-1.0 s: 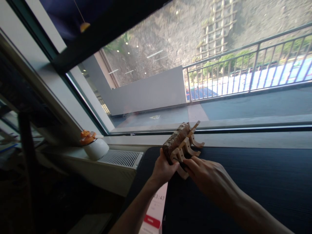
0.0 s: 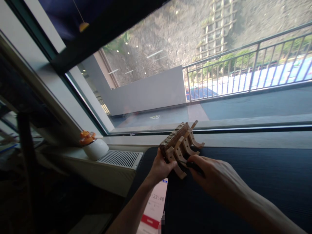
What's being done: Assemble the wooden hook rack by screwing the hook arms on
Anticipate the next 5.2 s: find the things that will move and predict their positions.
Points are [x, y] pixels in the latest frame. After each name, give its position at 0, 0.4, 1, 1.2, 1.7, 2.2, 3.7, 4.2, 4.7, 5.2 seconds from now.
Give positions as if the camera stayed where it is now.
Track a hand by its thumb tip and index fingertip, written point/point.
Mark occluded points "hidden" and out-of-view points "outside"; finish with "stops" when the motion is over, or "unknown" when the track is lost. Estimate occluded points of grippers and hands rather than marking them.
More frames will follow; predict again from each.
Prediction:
black-handled screwdriver: [191, 166] [194, 165] [192, 164] [189, 165] [185, 165] [183, 169] [186, 164] [186, 167] stops
right hand: [193, 168]/[190, 167] [194, 166]/[190, 163] [191, 165]/[187, 162] [186, 164]/[183, 161] [185, 165]/[182, 163] [188, 169]/[182, 172] [188, 161]/[184, 163] [186, 168]/[187, 173] [191, 170]/[187, 174] [182, 166]/[183, 172]

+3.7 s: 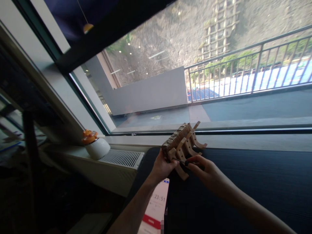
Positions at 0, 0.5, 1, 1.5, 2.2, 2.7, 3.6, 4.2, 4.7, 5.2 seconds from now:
right hand: [189, 162]/[186, 164] [188, 169]/[189, 174] [192, 171]/[189, 175] [184, 167]/[184, 173] [185, 167]/[184, 174] [192, 172]/[184, 172] [186, 169]/[189, 176] [196, 172]/[189, 174] [189, 173]/[185, 168] [186, 166]/[188, 175]

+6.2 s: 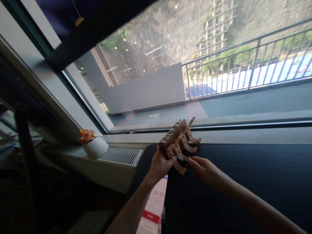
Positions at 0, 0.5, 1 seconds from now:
right hand: [185, 158]/[186, 167] [185, 162]/[186, 166] [187, 164]/[186, 164]

